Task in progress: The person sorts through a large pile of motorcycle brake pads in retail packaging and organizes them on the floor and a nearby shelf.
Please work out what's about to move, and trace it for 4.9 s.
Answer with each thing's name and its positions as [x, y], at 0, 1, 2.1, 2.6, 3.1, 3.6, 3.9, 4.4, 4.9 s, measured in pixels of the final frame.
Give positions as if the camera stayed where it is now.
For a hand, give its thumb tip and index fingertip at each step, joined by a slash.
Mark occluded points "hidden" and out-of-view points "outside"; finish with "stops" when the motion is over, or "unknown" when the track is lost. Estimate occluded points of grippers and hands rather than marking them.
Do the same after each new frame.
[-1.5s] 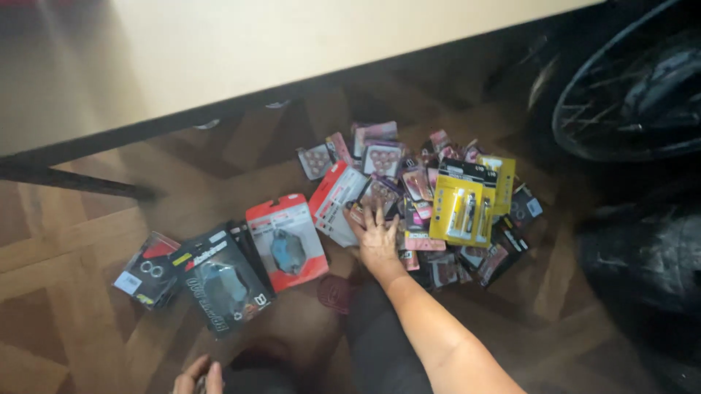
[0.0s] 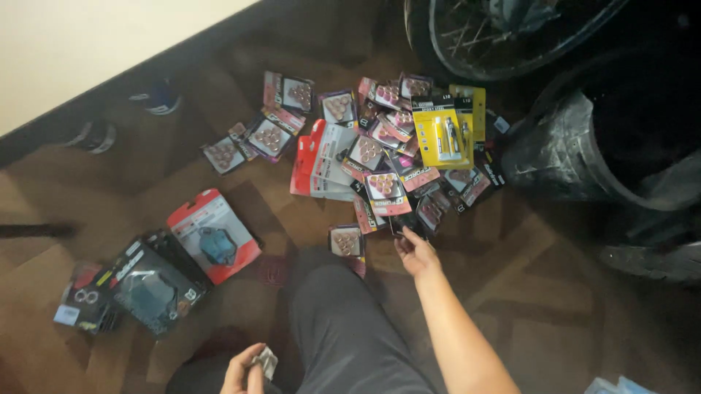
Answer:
small whitish wiping cloth: [265, 361] [164, 390] [217, 341] [170, 318] [162, 318] [136, 314] [177, 335] [248, 288] [270, 267]
black brake pad package: [407, 224] outside [206, 300] [139, 279] [142, 269] [151, 262] [144, 255] stops
black brake pad package: hidden [397, 172] [397, 172] [397, 172] [397, 172] [397, 172] [391, 165] [377, 190] [233, 273]
left hand: [253, 361]/[256, 346] outside/[143, 378] [223, 329]/[216, 316] [159, 303]/[151, 296] [152, 302]/[146, 294] [152, 306]/[147, 305] [181, 337]/[178, 334] [249, 297]/[248, 286] [263, 277]/[248, 245]
right hand: [407, 227]/[410, 229] outside/[311, 391] [294, 319]/[286, 319] [292, 337]/[276, 337] [284, 330]/[264, 329] [392, 204]/[386, 206] [396, 186]/[395, 193] [384, 210]/[382, 198] [305, 283]/[293, 262]

